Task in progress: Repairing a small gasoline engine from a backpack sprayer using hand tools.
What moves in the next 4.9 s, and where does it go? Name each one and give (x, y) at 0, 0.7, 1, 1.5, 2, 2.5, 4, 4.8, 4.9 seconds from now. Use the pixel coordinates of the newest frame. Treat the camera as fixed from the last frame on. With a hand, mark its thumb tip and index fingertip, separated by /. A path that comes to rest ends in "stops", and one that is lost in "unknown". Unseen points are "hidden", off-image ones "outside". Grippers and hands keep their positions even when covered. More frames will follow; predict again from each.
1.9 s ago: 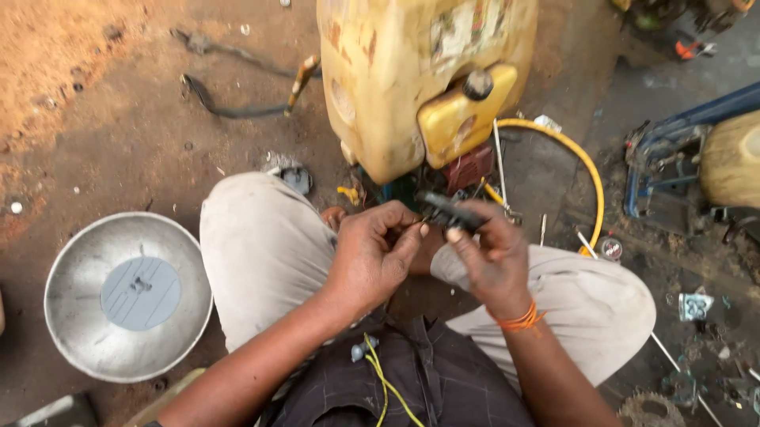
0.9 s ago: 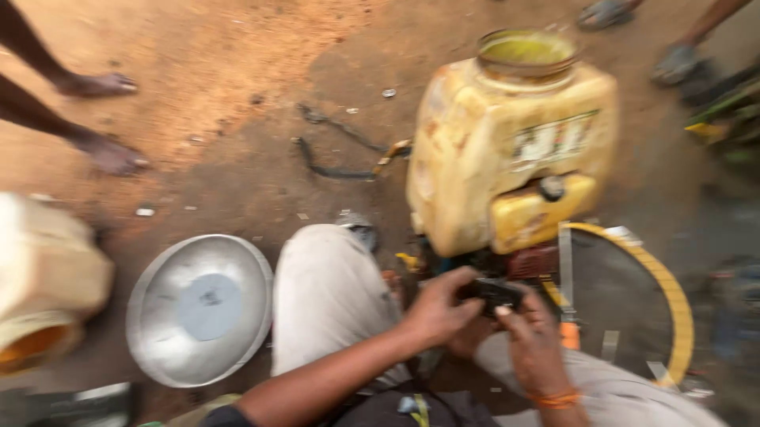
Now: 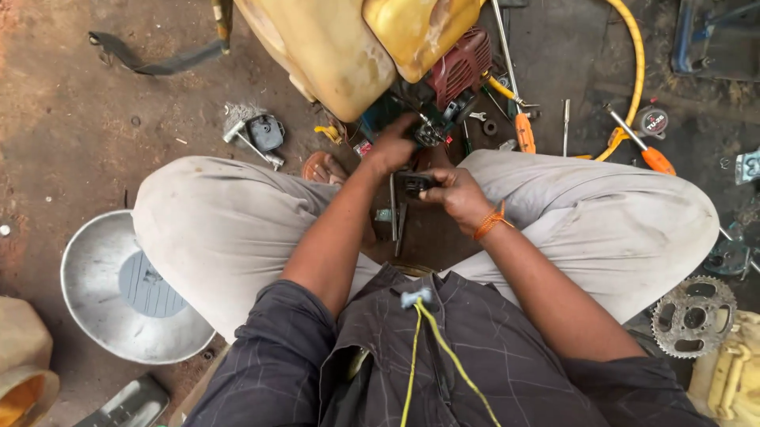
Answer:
black plastic air filter housing: (414, 183) (427, 163) (425, 162) (429, 159) (448, 152) (440, 146) stops
left hand: (410, 143)/(419, 116) (426, 125)/(432, 120) (424, 127)/(433, 122) (420, 124)/(423, 113) (440, 160)/(447, 140) (434, 166)/(440, 145) (434, 158)/(436, 143) (424, 154)/(431, 140) (424, 154)/(431, 139)
right hand: (423, 198)/(413, 187) (429, 181)/(424, 160) (428, 180)/(422, 159) (430, 176)/(426, 154) (448, 175)/(449, 149) (437, 166)/(441, 156) (426, 171)/(433, 164) (434, 169)/(441, 156) (437, 167)/(442, 155)

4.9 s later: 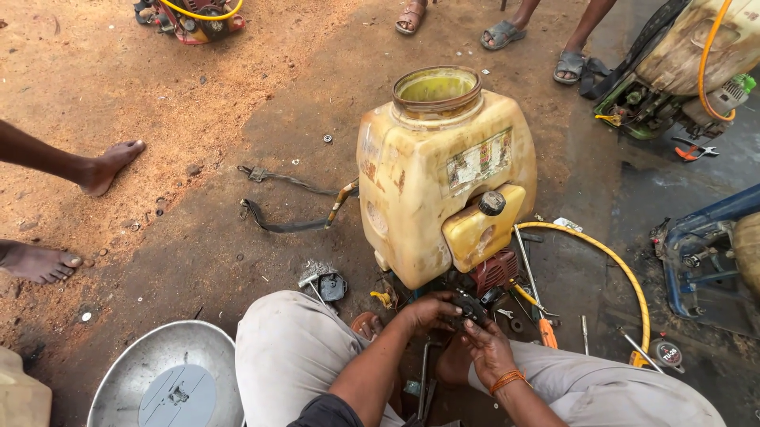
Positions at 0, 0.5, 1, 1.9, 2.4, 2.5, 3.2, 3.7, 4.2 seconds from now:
black plastic air filter housing: (471, 310) (468, 321) (452, 321) (442, 301) (440, 304) (439, 304) (432, 303) (441, 301) (445, 299)
left hand: (459, 310)/(465, 302) (454, 330)/(467, 312) (436, 317)/(452, 297) (428, 287)/(432, 281) (430, 301)/(432, 288) (428, 302)/(429, 290) (422, 296)/(431, 283) (426, 295)/(431, 291) (435, 297)/(437, 285)
right hand: (469, 323)/(474, 315) (462, 334)/(468, 317) (450, 327)/(466, 305) (440, 308)/(451, 297) (445, 310)/(452, 292) (446, 311)/(452, 293) (433, 321)/(441, 291) (442, 305)/(452, 285) (441, 306)/(452, 289)

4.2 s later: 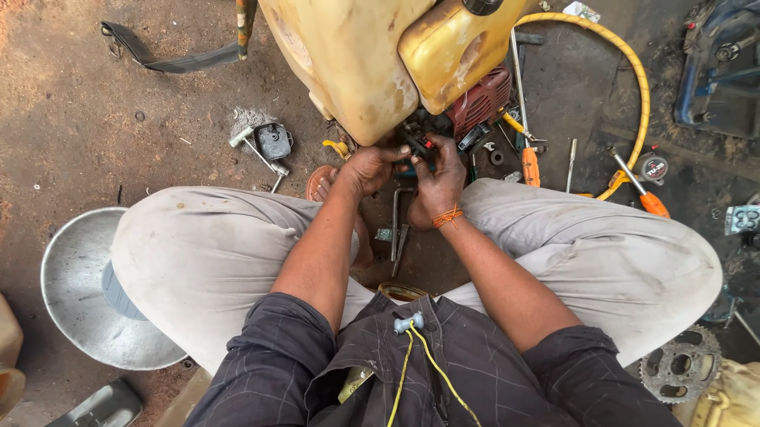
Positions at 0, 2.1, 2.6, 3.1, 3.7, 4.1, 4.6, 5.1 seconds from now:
black plastic air filter housing: (419, 142) (436, 123) stops
green-handled T-wrench: (513, 178) (513, 178) (513, 178) (513, 178) (513, 178) (533, 148) (593, 112) (477, 200)
right hand: (414, 159)/(429, 137) (748, 202)/(731, 194) (576, 151)/(579, 141) (564, 168)/(562, 149) (552, 158)/(549, 157) (548, 142)/(545, 137) (611, 130)/(609, 121) (494, 214)/(490, 205)

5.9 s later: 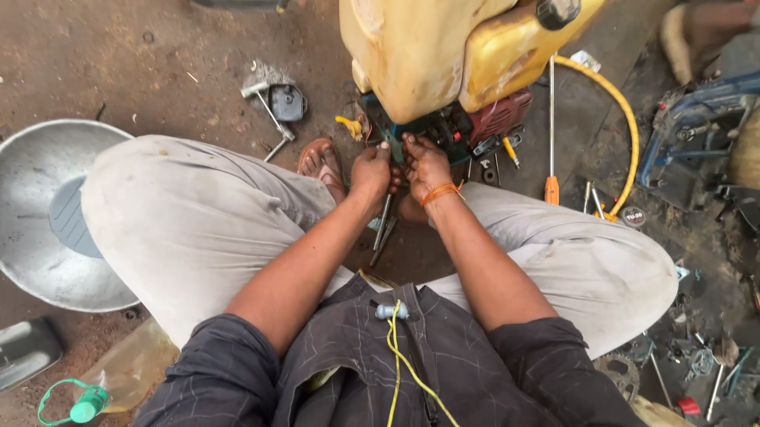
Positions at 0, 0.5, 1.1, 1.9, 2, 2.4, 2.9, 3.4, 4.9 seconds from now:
left hand: (385, 145)/(393, 158) (396, 145)/(388, 148) (393, 146)/(385, 151) (402, 145)/(397, 140) (402, 146)/(395, 140) (381, 134)/(396, 168) (383, 135)/(399, 165) (398, 152)/(392, 149) (390, 141)/(400, 170)

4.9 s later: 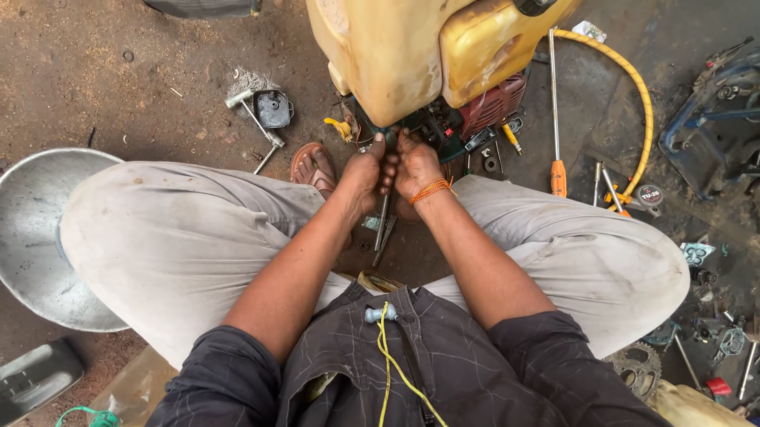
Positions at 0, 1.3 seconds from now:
left hand: (379, 135)/(391, 164) (382, 148)/(384, 138)

